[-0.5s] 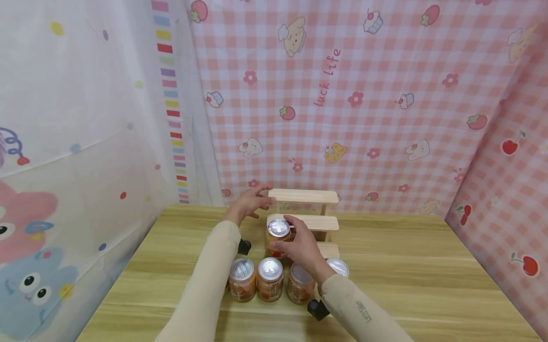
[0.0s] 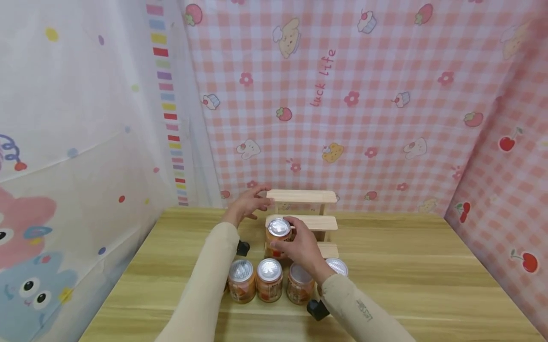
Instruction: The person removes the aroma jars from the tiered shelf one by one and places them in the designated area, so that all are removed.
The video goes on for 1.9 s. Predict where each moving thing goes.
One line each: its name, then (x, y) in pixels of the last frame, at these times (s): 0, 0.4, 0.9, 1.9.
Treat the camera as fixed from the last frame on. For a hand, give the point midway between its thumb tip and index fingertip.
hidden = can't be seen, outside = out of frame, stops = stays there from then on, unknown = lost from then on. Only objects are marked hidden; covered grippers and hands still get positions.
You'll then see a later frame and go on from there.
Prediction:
orange aroma jar with silver lid: (278, 237) (284, 227) (309, 215) (368, 239)
right hand: (275, 227) (281, 218) (306, 204) (364, 228)

